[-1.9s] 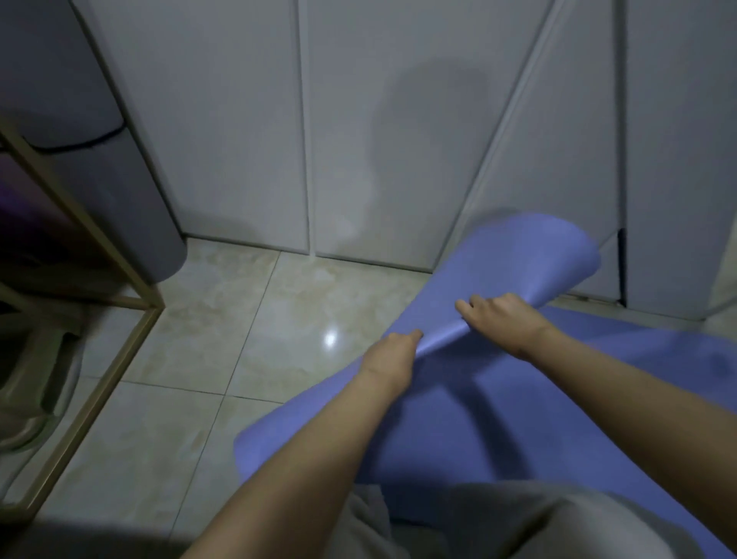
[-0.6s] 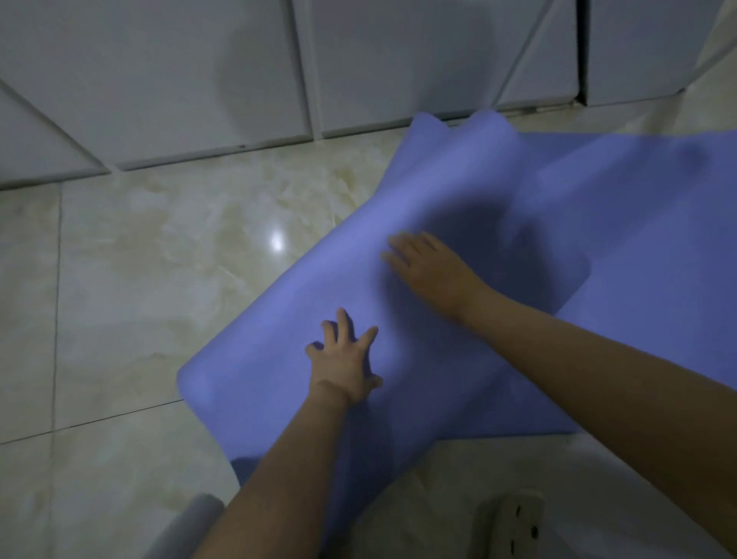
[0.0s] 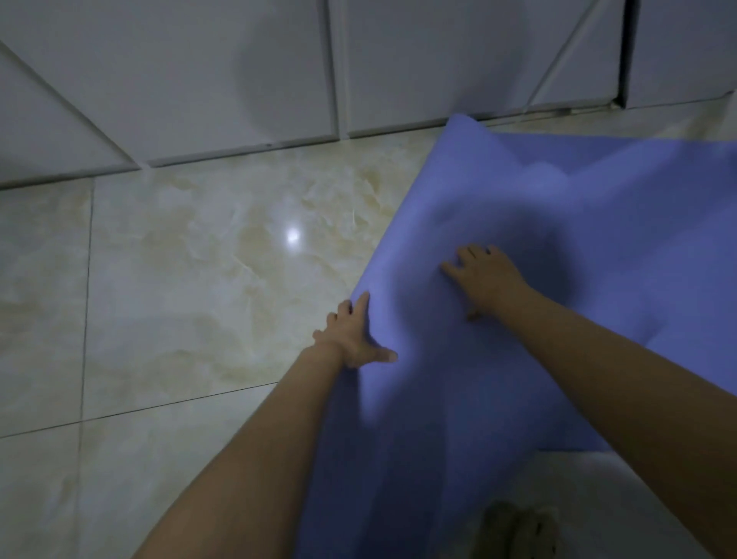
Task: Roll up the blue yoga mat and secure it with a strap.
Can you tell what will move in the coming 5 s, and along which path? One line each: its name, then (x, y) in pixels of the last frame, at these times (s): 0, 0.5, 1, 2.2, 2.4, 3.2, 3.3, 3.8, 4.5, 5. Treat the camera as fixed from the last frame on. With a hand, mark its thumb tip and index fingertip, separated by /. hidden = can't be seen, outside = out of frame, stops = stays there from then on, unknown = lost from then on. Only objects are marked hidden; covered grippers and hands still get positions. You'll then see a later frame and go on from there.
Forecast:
blue yoga mat: (484, 317) (523, 340) (588, 368) outside outside outside outside outside outside outside
left hand: (395, 355)/(365, 287) (450, 361)/(438, 325) (475, 330)/(465, 273) outside/(480, 518) outside outside outside outside outside/(563, 529) outside
right hand: (466, 311)/(442, 255) (487, 298)/(454, 250) (570, 344)/(609, 302) outside outside outside outside outside outside/(707, 544) outside

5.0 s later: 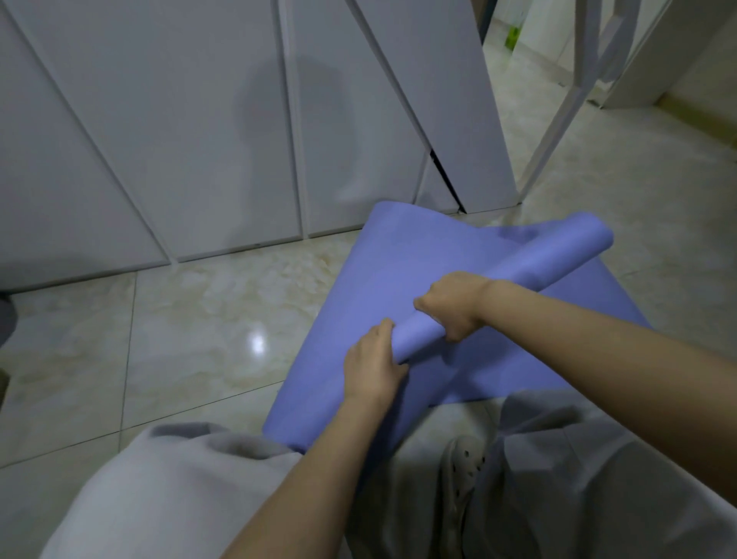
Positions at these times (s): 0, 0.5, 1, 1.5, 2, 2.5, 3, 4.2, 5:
blue yoga mat: (426, 323) (429, 325) (429, 319) (436, 319) (438, 325) (448, 328) (451, 327) (472, 340) (483, 341)
left hand: (402, 359)/(390, 329) (420, 388)/(418, 348) (419, 365)/(397, 334) (433, 403)/(429, 374) (433, 386)/(408, 355) (442, 415)/(433, 378) (435, 407)/(420, 365) (456, 440)/(444, 390) (460, 435)/(442, 388)
right hand: (440, 331)/(425, 310) (467, 354)/(444, 313) (446, 355)/(437, 320) (461, 369)/(430, 321) (459, 382)/(445, 343) (470, 371)/(441, 334) (474, 406)/(451, 361) (493, 414)/(466, 359) (510, 408)/(474, 356)

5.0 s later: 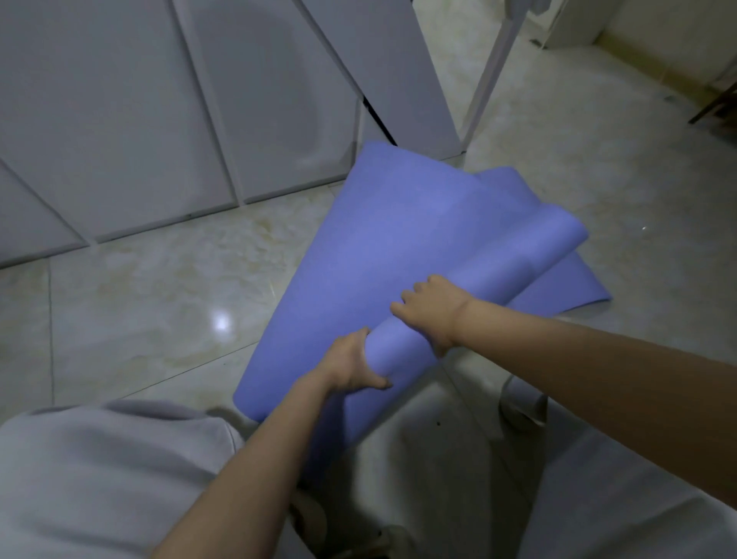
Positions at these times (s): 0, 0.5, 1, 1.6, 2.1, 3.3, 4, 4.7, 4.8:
blue yoga mat: (409, 288) (416, 284) (416, 287) (424, 285) (419, 290) (425, 289) (439, 286) (446, 296) (446, 289)
left hand: (392, 379)/(376, 339) (412, 377)/(389, 336) (429, 381)/(405, 343) (436, 370)/(407, 328) (437, 383)/(419, 341) (448, 383)/(417, 330) (447, 386)/(427, 331) (443, 396)/(432, 336) (440, 391)/(431, 335)
right hand: (434, 348)/(399, 303) (444, 354)/(423, 314) (464, 348)/(428, 302) (462, 355)/(449, 319) (457, 358)/(424, 312) (455, 361)/(434, 327) (470, 347)/(435, 316) (471, 379)/(452, 344) (482, 368)/(455, 331)

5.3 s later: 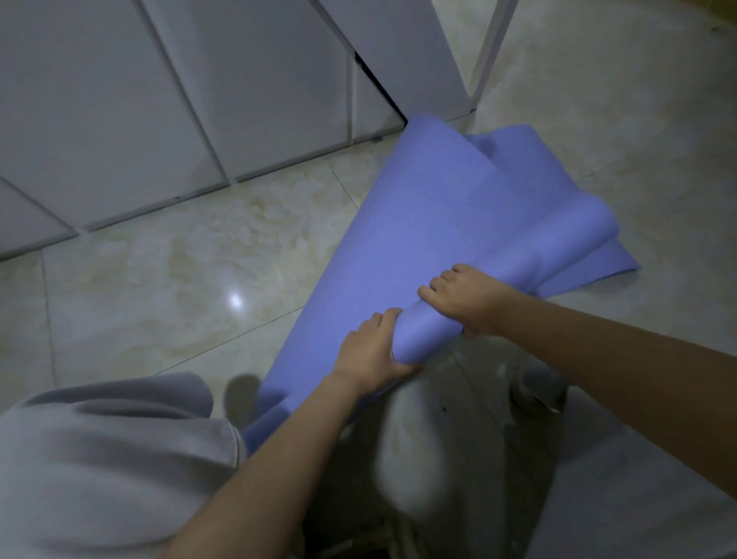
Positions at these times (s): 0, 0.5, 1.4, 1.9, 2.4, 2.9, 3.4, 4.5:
blue yoga mat: (432, 259) (409, 243) (427, 255) (415, 219) (369, 133) (422, 209) (421, 223) (424, 250)
left hand: (419, 362)/(400, 310) (391, 311)/(385, 302) (356, 291)/(326, 273) (348, 221)/(345, 201) (294, 155)/(302, 126) (358, 245)/(356, 213) (378, 294)/(394, 285) (401, 342)/(398, 286)
right hand: (468, 316)/(435, 289) (436, 307)/(411, 281) (463, 326)/(441, 304) (443, 246)/(437, 255) (446, 226)/(422, 183) (458, 246)/(447, 260) (471, 274)/(461, 278) (446, 330)/(418, 266)

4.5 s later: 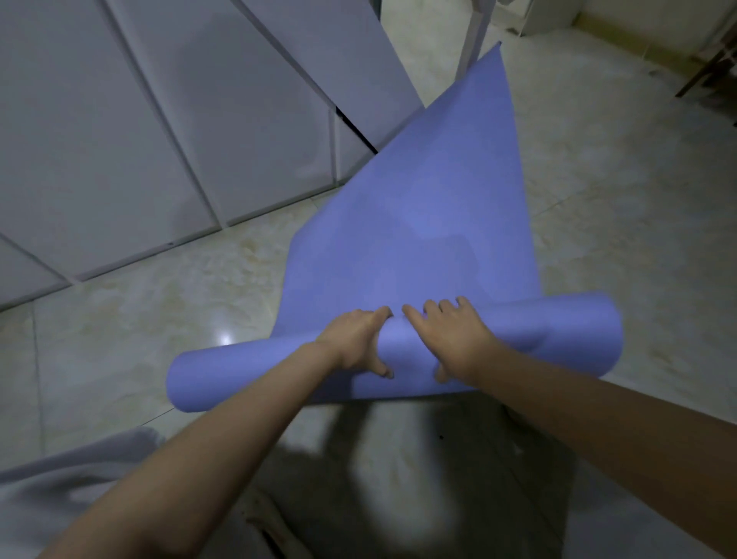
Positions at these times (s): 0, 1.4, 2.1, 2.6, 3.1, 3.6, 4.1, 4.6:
blue yoga mat: (409, 282) (426, 342) (431, 339) (417, 332) (403, 344) (398, 341) (400, 351) (390, 352)
left hand: (393, 371)/(387, 317) (388, 437)/(403, 375) (365, 384)/(400, 332) (380, 399)/(407, 332) (339, 421)/(364, 333) (334, 403)/(363, 351) (363, 413)/(389, 352) (360, 435)/(389, 357)
right hand: (435, 356)/(404, 298) (434, 464)/(435, 386) (414, 403)/(434, 350) (422, 401)/(427, 329) (399, 405)/(422, 334) (373, 419)/(408, 362) (393, 419)/(404, 361) (377, 424)/(406, 370)

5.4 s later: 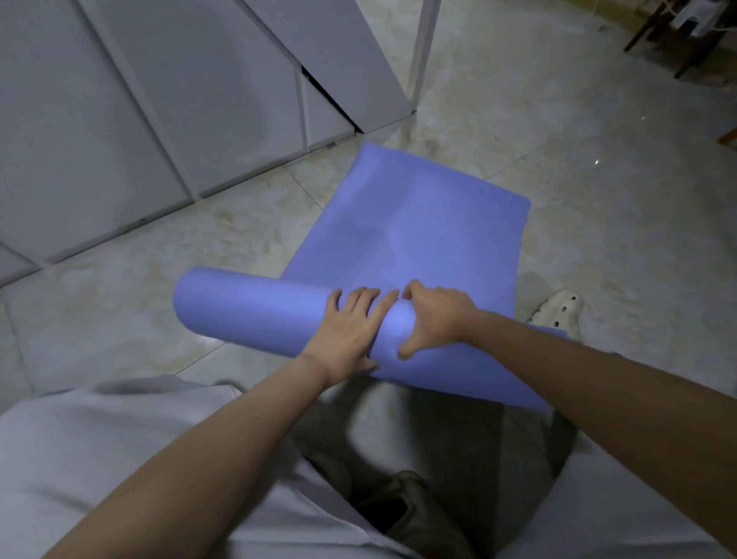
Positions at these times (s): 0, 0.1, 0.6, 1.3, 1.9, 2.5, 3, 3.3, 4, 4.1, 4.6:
blue yoga mat: (386, 288) (386, 288) (386, 287) (386, 299) (383, 305) (390, 311) (391, 313) (392, 300) (385, 309) stops
left hand: (370, 370)/(386, 289) (364, 384)/(380, 296) (382, 357)/(395, 297) (363, 396)/(399, 312) (372, 379)/(402, 326) (354, 427)/(383, 330) (364, 390)/(392, 332) (379, 378)/(398, 321) (374, 382)/(398, 309) (364, 397)/(393, 319) (387, 376)/(410, 323)
right hand: (395, 347)/(404, 293) (393, 343)/(407, 292) (425, 390)/(426, 324) (399, 373)/(414, 323) (407, 413)/(425, 345) (404, 381)/(429, 339) (398, 366)/(425, 345) (418, 427)/(427, 351) (408, 368)/(427, 331) (408, 362)/(429, 339) (411, 391)/(421, 320)

